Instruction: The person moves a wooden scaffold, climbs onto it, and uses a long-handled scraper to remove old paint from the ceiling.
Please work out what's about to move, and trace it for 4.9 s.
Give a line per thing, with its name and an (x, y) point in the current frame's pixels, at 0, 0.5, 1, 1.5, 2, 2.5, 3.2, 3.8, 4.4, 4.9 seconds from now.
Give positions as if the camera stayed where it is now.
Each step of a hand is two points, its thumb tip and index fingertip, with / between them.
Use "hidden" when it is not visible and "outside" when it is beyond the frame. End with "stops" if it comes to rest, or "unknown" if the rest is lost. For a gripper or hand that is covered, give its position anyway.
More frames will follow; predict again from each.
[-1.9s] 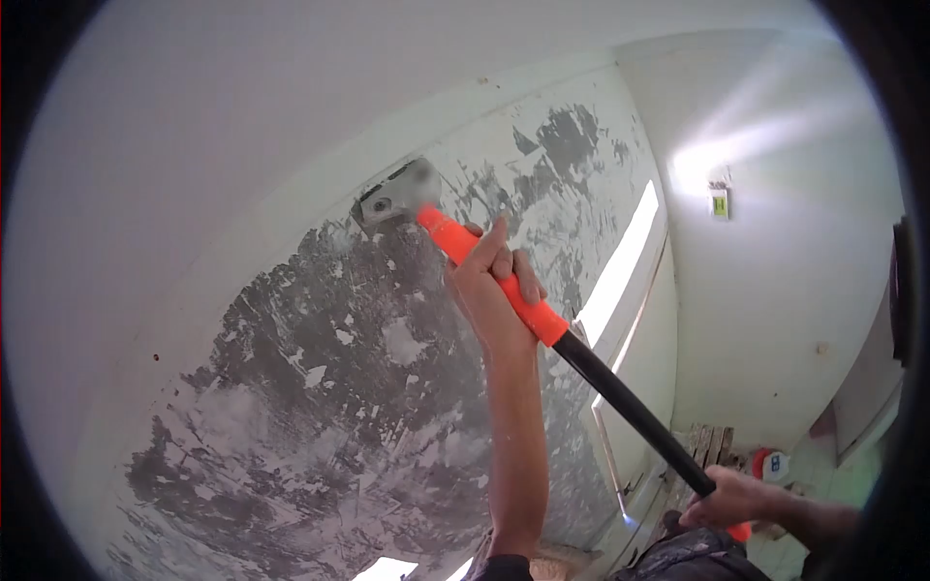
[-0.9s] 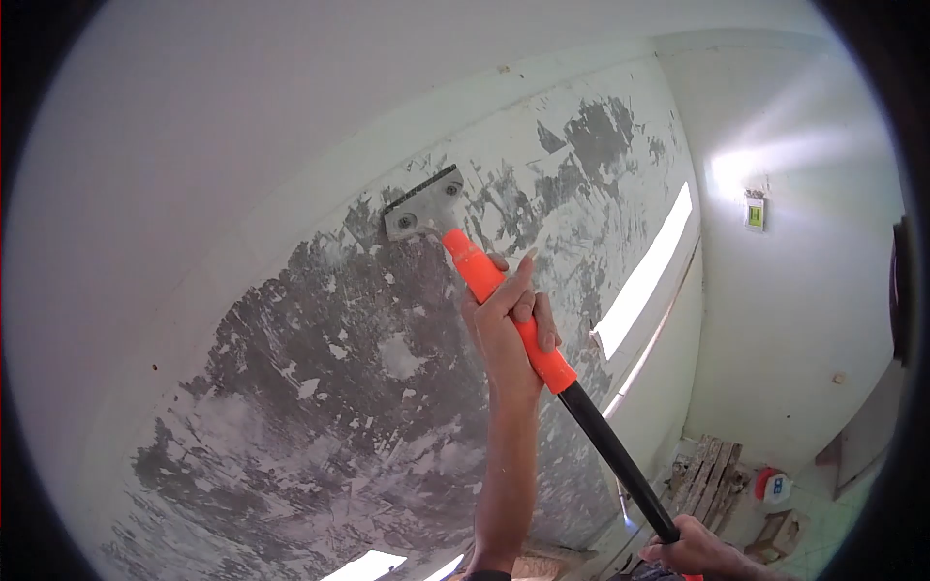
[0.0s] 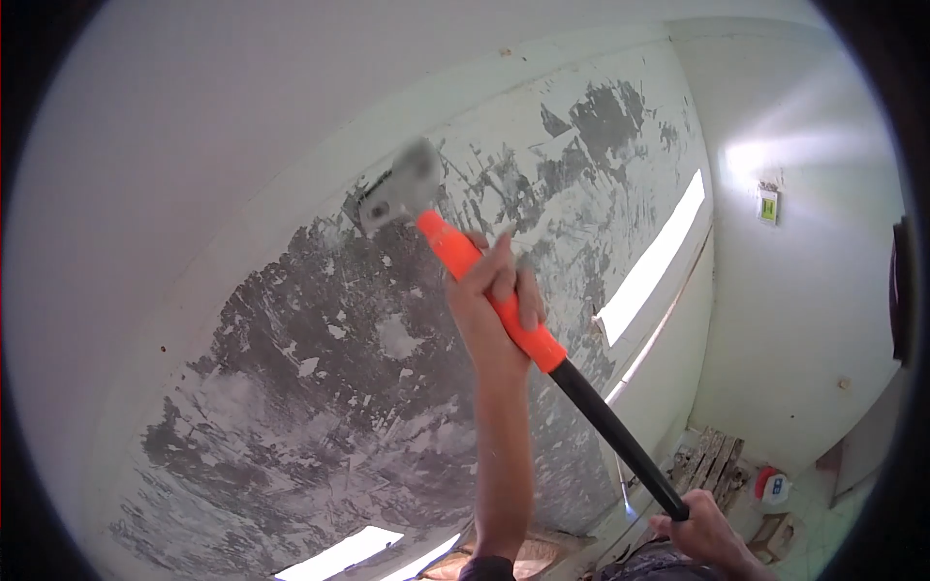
long-handled orange and black scraper: (552, 359) (587, 327) (593, 297) (599, 288) (642, 350) (661, 317) (677, 270) (676, 290) (669, 305) (664, 289)
left hand: (503, 244)/(487, 248) (554, 215)/(537, 219) (561, 181)/(547, 191) (557, 179)/(553, 182) (622, 269)/(610, 275) (647, 240)/(634, 249) (647, 189)/(635, 198) (640, 207)/(626, 217) (640, 218)/(623, 229) (633, 206)/(615, 216)
right hand: (655, 523)/(673, 537) (698, 473)/(686, 501) (699, 445)/(689, 481) (711, 426)/(698, 461) (719, 451)/(714, 478) (725, 432)/(730, 455) (762, 385)/(770, 410) (767, 388)/(771, 422) (751, 403)/(756, 432) (742, 413)/(750, 438)

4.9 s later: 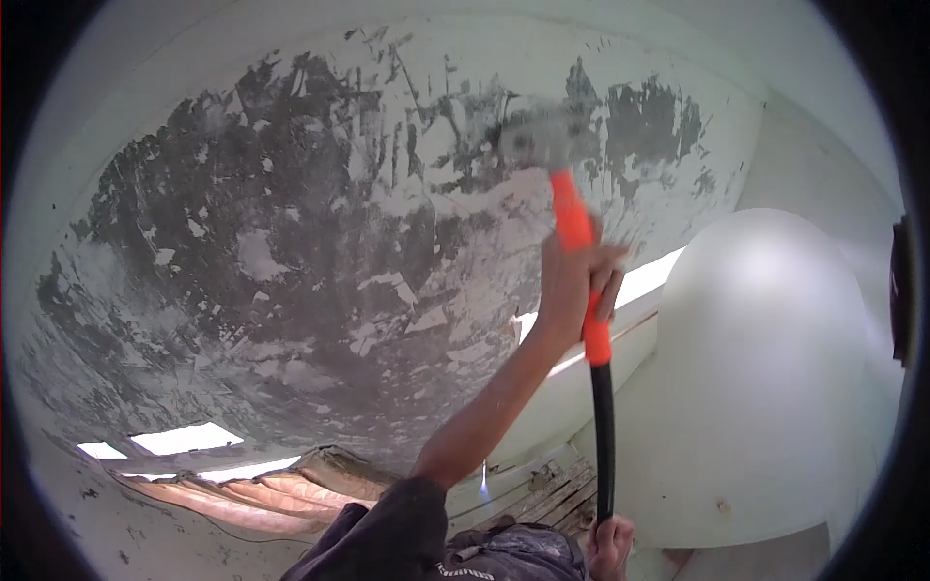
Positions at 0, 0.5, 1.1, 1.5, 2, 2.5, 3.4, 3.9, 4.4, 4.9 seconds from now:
long-handled orange and black scraper: (599, 356) (588, 352) (564, 350) (572, 363) (572, 419) (607, 380) (608, 394) (607, 394) (604, 391) (612, 375)
left hand: (620, 243)/(591, 241) (599, 248)/(567, 244) (570, 251)/(543, 241) (579, 271)/(553, 271) (593, 337)/(573, 334) (625, 304)/(607, 299) (630, 309)/(609, 304) (628, 304)/(606, 299) (625, 306)/(604, 297) (629, 293)/(608, 285)
right hand: (602, 523)/(597, 545) (611, 513)/(605, 534) (594, 514)/(588, 535) (598, 517)/(591, 539) (593, 517)/(585, 541) (613, 514)/(604, 538) (629, 514)/(622, 536) (628, 518)/(623, 543) (618, 523)/(606, 551) (628, 521)/(614, 547)

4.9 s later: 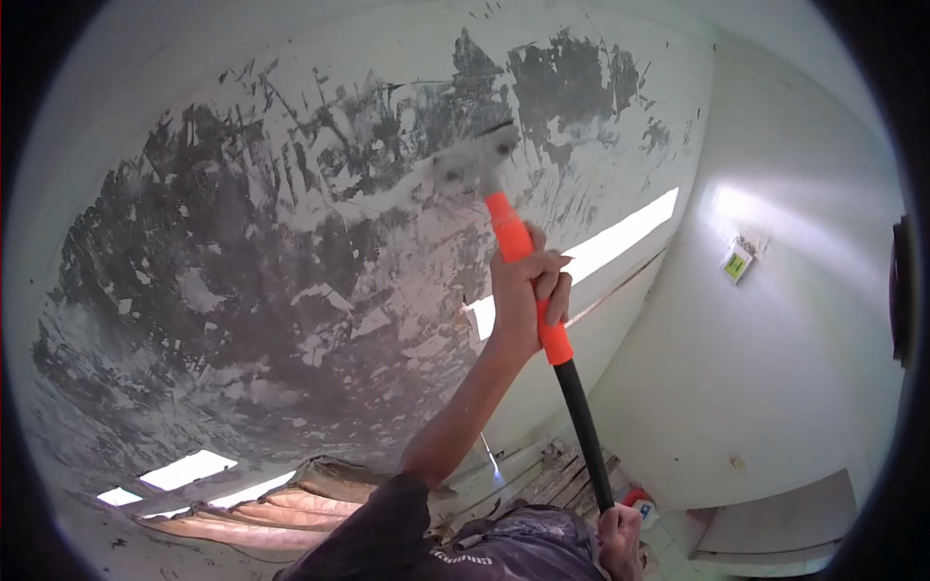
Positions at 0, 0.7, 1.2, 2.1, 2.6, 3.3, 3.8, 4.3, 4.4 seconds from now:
long-handled orange and black scraper: (559, 356) (548, 366) (550, 373) (545, 409) (551, 403) (561, 371) (578, 362) (527, 379) (540, 377)
left hand: (557, 267)/(532, 262) (548, 280)/(527, 268) (554, 288)/(532, 279) (539, 352)/(525, 347) (540, 349)/(525, 345) (524, 300)/(515, 316) (535, 305)/(524, 312) (476, 331)/(462, 333) (482, 329)/(468, 331)
right hand: (609, 505)/(601, 532) (596, 495)/(590, 518) (589, 492)/(587, 511) (596, 493)/(593, 497) (598, 472)/(596, 469) (638, 436)/(641, 440) (665, 414)/(671, 420) (638, 412)/(652, 412) (645, 413)/(659, 414)

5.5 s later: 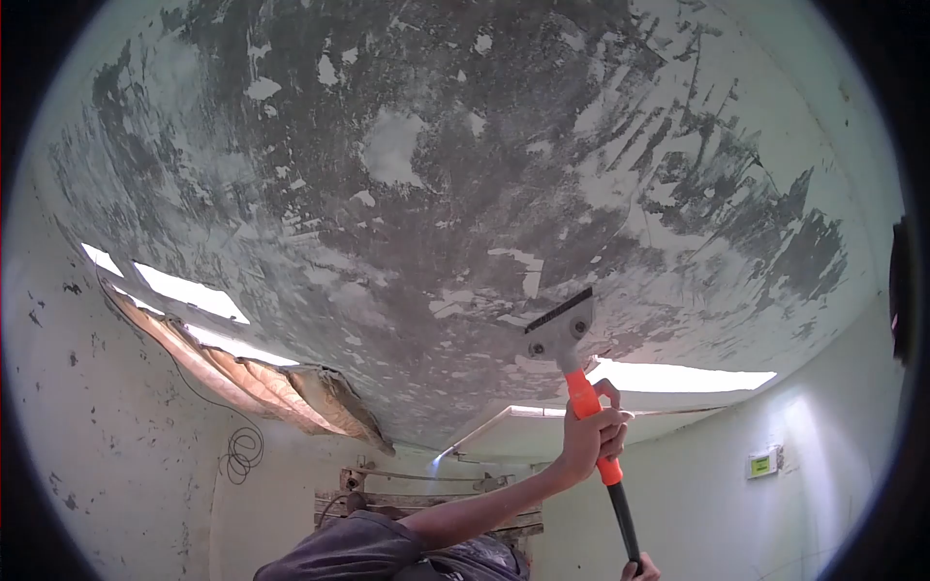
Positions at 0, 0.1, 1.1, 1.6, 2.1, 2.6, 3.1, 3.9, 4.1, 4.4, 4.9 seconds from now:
long-handled orange and black scraper: (610, 475) (592, 472) (577, 473) (569, 477) (562, 465) (535, 471) (537, 476) (549, 488) (552, 491) (546, 486) (527, 508)
left hand: (618, 410)/(605, 407) (611, 405)/(597, 402) (609, 415)/(599, 404) (608, 422)/(596, 411) (605, 406)/(593, 396) (561, 426)/(550, 416) (542, 424)/(528, 419) (574, 450)/(572, 443) (577, 453)/(573, 446) (574, 448)/(571, 441) (544, 467)/(538, 455)
right hand: (628, 560)/(628, 565) (616, 557)/(615, 560) (577, 559)/(566, 570) (562, 565)/(551, 571) (556, 555)/(548, 557) (556, 559)/(551, 559) (575, 566)/(572, 568) (557, 569)/(560, 574) (552, 566)/(553, 574) (546, 563)/(548, 569) (527, 536)/(511, 547)

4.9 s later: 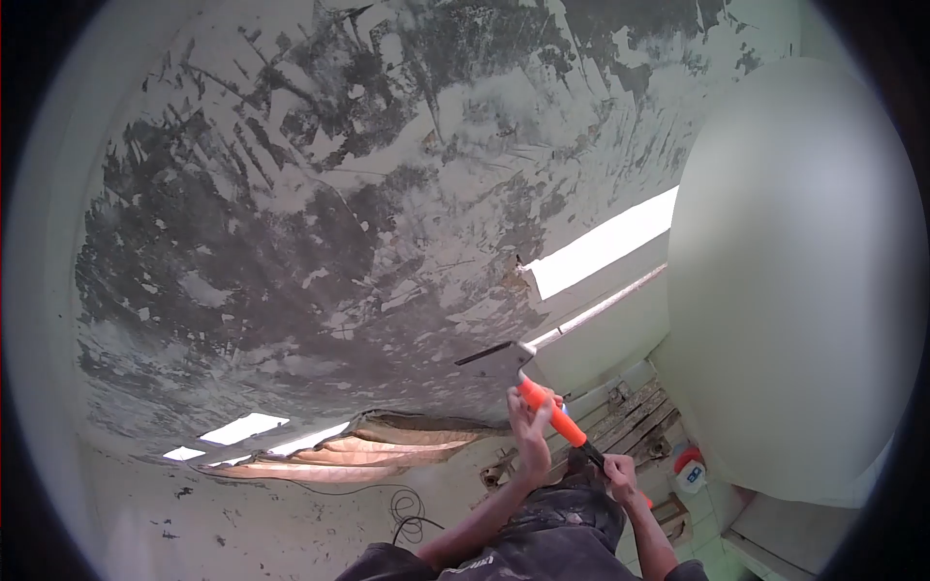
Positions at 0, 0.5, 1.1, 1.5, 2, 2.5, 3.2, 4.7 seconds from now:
long-handled orange and black scraper: (575, 437) (546, 425) (554, 417) (556, 407) (560, 398) (558, 406) (557, 411) (554, 422)
left hand: (548, 397)/(538, 389) (523, 355)/(513, 369) (529, 356)/(518, 363) (529, 349)/(519, 359) (529, 346)/(519, 351) (532, 353)/(523, 360) (542, 359)/(533, 371) (540, 363)/(529, 378)
right hand: (604, 459)/(602, 475) (568, 454)/(571, 469) (575, 448)/(577, 458) (578, 432)/(581, 442) (582, 421)/(584, 432) (580, 433)/(584, 441) (580, 438)/(583, 452) (579, 453)/(584, 474)

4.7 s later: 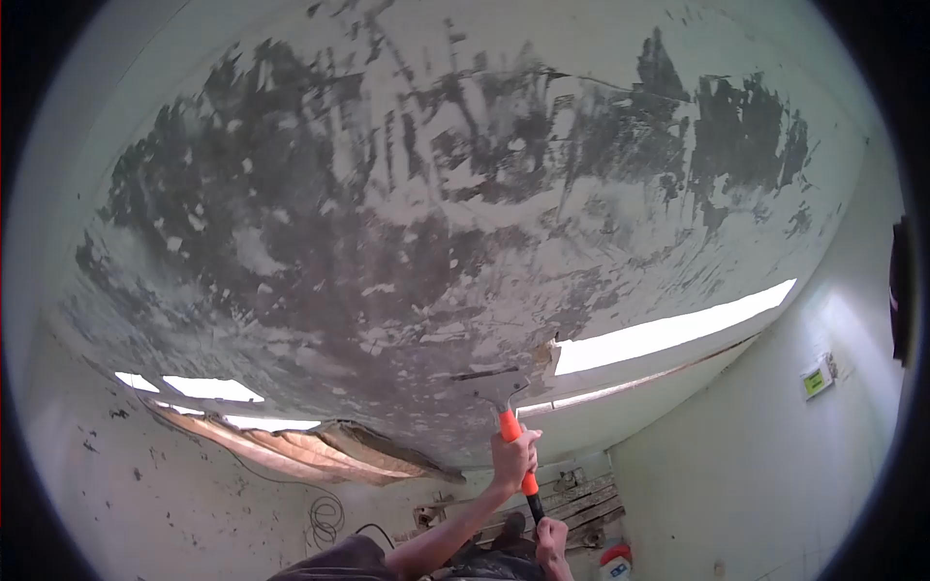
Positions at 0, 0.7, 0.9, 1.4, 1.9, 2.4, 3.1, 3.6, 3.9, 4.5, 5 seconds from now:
long-handled orange and black scraper: (529, 487) (516, 472) (508, 473) (516, 479) (514, 476) (500, 475) (487, 476) (440, 477) (404, 478) (375, 479) (367, 490)
left hand: (537, 431)/(523, 442) (519, 412)/(502, 426) (508, 414)/(491, 428) (516, 416)/(496, 432) (515, 409)/(495, 423) (484, 415)/(464, 433) (468, 412)/(451, 425) (408, 410)/(396, 428) (361, 397)/(353, 420) (326, 398)/(325, 413) (336, 379)/(328, 397)
right hand: (541, 520)/(537, 540) (536, 503)/(533, 525) (529, 507)/(529, 529) (533, 519)/(531, 539) (537, 511)/(533, 533) (529, 517)/(531, 535) (525, 515)/(527, 541) (498, 519)/(511, 533) (461, 522)/(473, 527) (435, 530)/(446, 539) (407, 540)/(412, 542)

